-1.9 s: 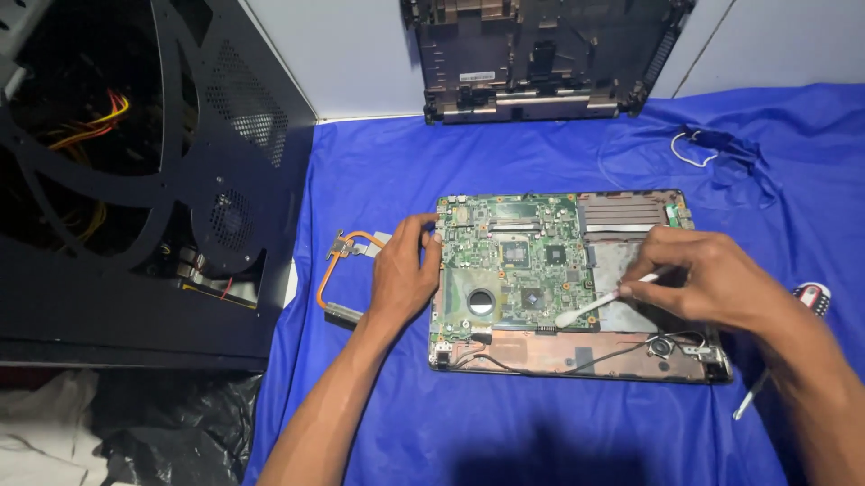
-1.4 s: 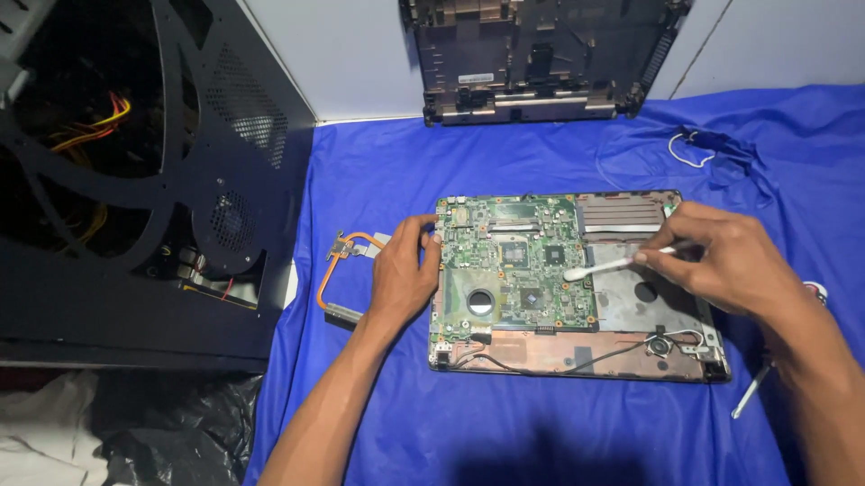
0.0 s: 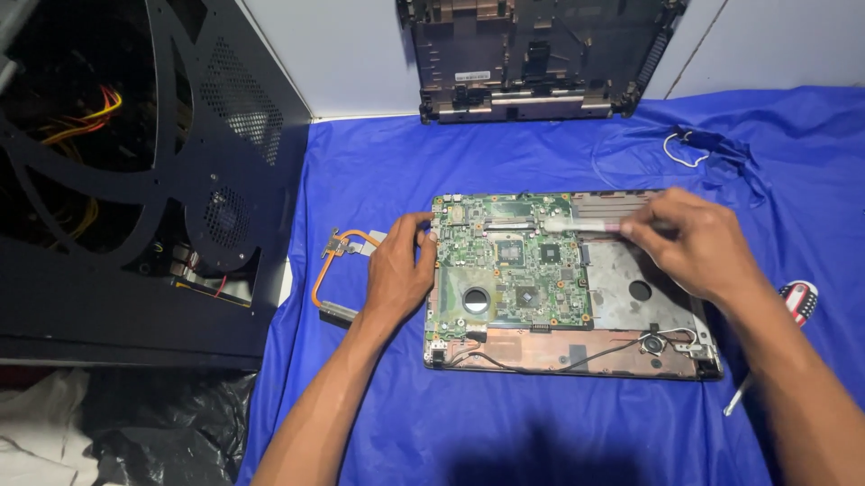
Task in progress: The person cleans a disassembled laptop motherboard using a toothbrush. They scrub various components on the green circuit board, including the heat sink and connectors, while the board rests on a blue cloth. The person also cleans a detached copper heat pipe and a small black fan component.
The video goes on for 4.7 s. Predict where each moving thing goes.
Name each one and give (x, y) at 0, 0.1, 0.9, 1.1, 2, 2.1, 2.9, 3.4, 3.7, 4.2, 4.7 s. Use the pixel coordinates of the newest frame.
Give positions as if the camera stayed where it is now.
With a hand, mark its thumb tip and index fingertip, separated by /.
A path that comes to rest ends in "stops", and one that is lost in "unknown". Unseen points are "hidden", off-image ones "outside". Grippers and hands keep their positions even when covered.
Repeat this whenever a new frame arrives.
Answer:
white and pink toothbrush: (611, 227) (632, 215) (595, 219) (594, 217) (613, 194) (551, 234) (439, 268) (451, 271) (435, 281) (402, 278) (420, 280)
left hand: (426, 237)/(431, 218) (425, 237)/(432, 218) (427, 237)/(431, 218) (427, 237)/(431, 218) (482, 245)/(486, 225) (567, 265)/(565, 248) (427, 283)/(430, 275) (439, 292)/(441, 284) (424, 296)/(427, 291) (390, 284)/(399, 276) (408, 291)/(418, 280)
right hand: (629, 227)/(633, 221) (651, 218)/(654, 215) (608, 221)/(610, 219) (605, 221)/(609, 218) (647, 224)/(634, 203) (578, 276)/(573, 253) (626, 243)/(647, 179) (622, 244)/(639, 185) (625, 244)/(638, 190) (621, 242)/(635, 194) (620, 242)/(633, 194)

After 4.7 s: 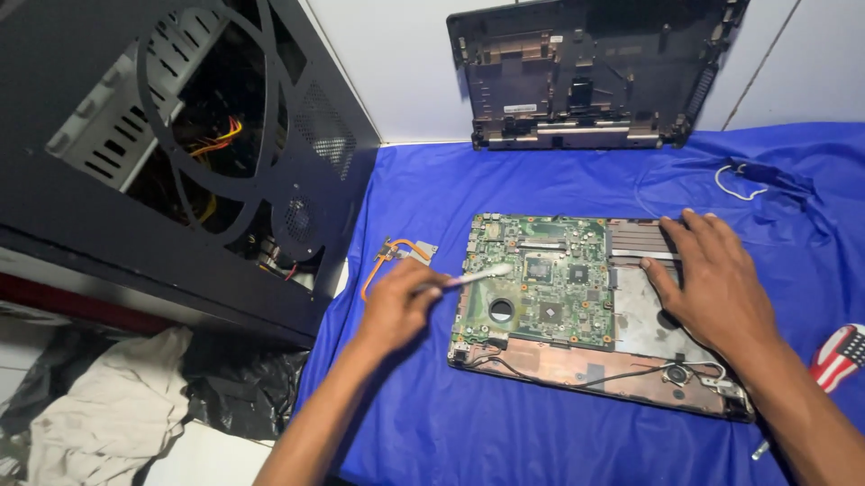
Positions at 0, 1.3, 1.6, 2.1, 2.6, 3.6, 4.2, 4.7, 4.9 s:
white and pink toothbrush: (450, 282) (459, 267) (444, 239) (439, 215) (471, 227) (540, 243) (525, 295) (487, 301) (471, 317)
left hand: (439, 291)/(449, 282) (454, 285)/(452, 274) (438, 252)/(444, 237) (429, 219)/(438, 210) (464, 228)/(469, 224) (528, 249)/(536, 244) (509, 302)/(519, 295) (472, 308)/(479, 304) (459, 325)/(467, 317)

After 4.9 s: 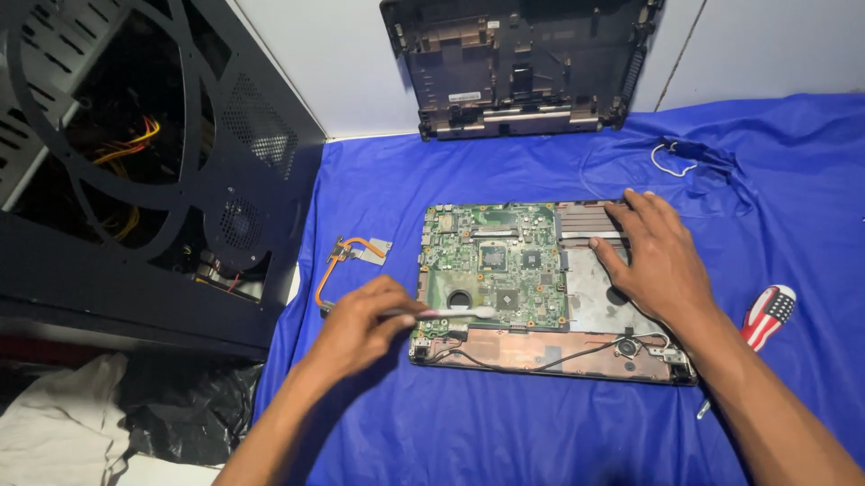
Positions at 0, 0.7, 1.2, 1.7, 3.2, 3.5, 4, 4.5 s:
white and pink toothbrush: (427, 313) (457, 327) (466, 327) (475, 319) (451, 211) (447, 239) (589, 212) (596, 216)
left hand: (416, 323)/(424, 314) (441, 334)/(455, 323) (450, 337)/(463, 328) (458, 326)/(474, 319) (437, 227)/(440, 205) (455, 258)/(462, 245) (449, 255)/(444, 221) unknown
right hand: (594, 240)/(608, 206) (599, 243)/(609, 202) (597, 243)/(609, 204) (598, 243)/(609, 203) (599, 243)/(608, 203) (560, 259)/(554, 230) (628, 229)/(618, 209) (622, 219)/(619, 208)

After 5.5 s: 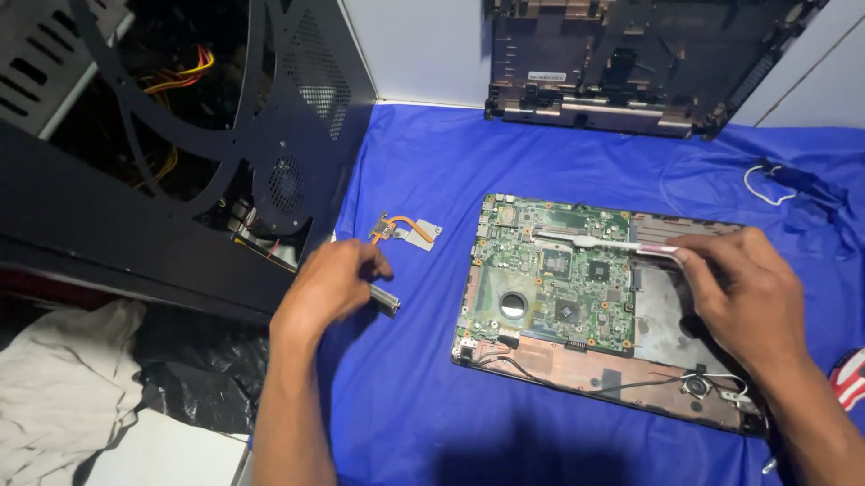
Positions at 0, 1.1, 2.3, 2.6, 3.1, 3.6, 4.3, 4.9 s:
white and pink toothbrush: (643, 248) (624, 277) (603, 293) (604, 288) (615, 280) (653, 265) (682, 260) (708, 257)
copper heat pipe with finned heat sink: (378, 240) (487, 261) (482, 270) (481, 271) (478, 269) (495, 251) (606, 237) (597, 231)
left hand: (339, 289)/(387, 273) (557, 301)/(542, 215) (567, 309)/(550, 231) (567, 309)/(550, 236) (560, 305)/(546, 230) (561, 319)/(570, 253) (564, 329)/(587, 318) (503, 292)/(571, 277)
right hand: (684, 255)/(681, 240) (648, 289)/(634, 273) (627, 299)/(606, 290) (631, 297)/(609, 286) (648, 292)/(623, 277) (662, 283)/(653, 266) (665, 285)/(660, 294) (661, 293)/(662, 305)

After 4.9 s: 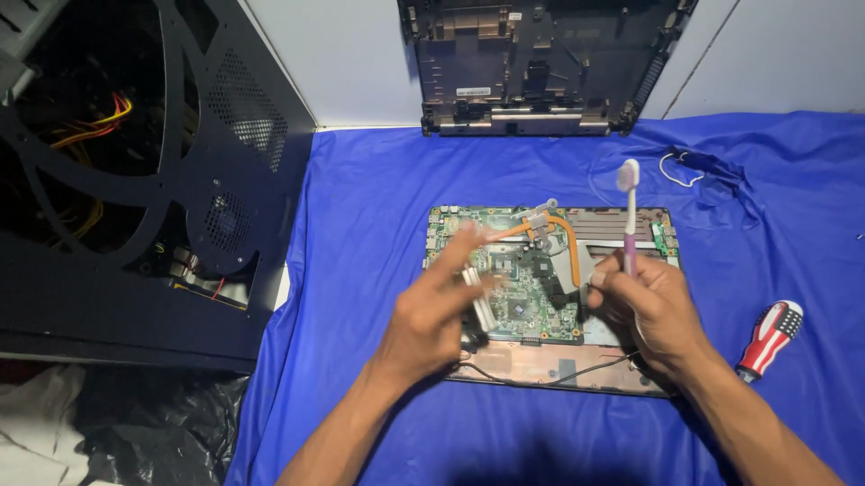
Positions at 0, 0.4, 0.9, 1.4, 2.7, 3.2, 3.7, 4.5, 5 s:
white and pink toothbrush: (630, 240) (613, 250) (622, 261) (614, 240) (566, 271) (552, 281) (551, 280) (543, 291) (555, 287)
copper heat pipe with finned heat sink: (528, 229) (516, 229) (519, 232) (525, 277) (487, 339) (474, 340) (469, 335) (474, 341) (433, 261)
left hand: (448, 299)/(504, 276) (455, 271)/(467, 229) (458, 270)/(480, 238) (504, 316)/(510, 277) (482, 286)/(506, 304) (470, 281)/(480, 303) (460, 277)/(464, 305) (472, 285)/(484, 303) (462, 280)/(464, 245)
right hand: (596, 279)/(598, 291) (574, 286)/(572, 294) (581, 278)/(585, 311) (583, 271)/(594, 296) (573, 284)/(567, 273) (562, 292)/(562, 288) (561, 291)/(557, 285) (555, 299)/(555, 302) (567, 295)/(553, 293)

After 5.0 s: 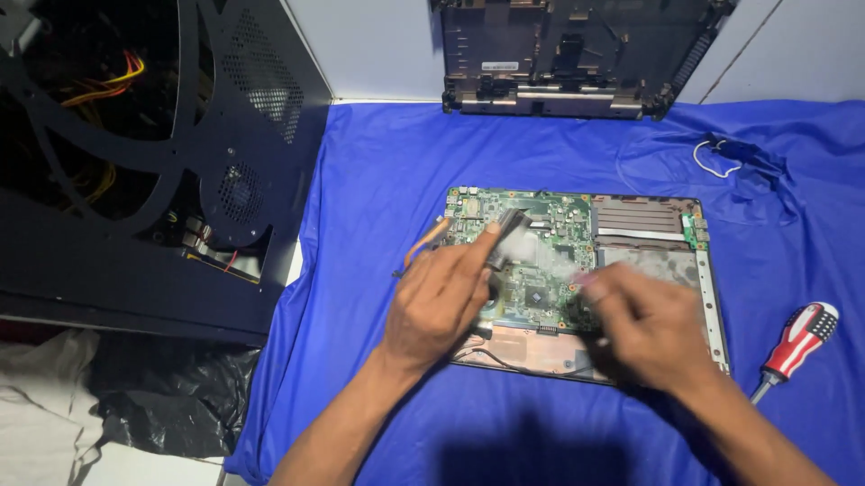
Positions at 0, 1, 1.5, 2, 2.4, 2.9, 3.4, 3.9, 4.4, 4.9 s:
white and pink toothbrush: (578, 278) (637, 238) (602, 249) (602, 253) (594, 269) (584, 281) (587, 276) (589, 276) (597, 274) (594, 270)
copper heat pipe with finned heat sink: (457, 246) (463, 241) (475, 268) stops
left hand: (485, 267)/(490, 230) (482, 264)/(491, 225) (524, 294)/(504, 229) (528, 298)/(513, 234) stops
right hand: (591, 287)/(576, 284) (648, 248)/(630, 242) (617, 255)/(608, 253) (615, 258)/(616, 265) (602, 267)/(629, 286) (589, 275)/(625, 300) (595, 273)/(629, 297) (595, 271)/(635, 298) stops

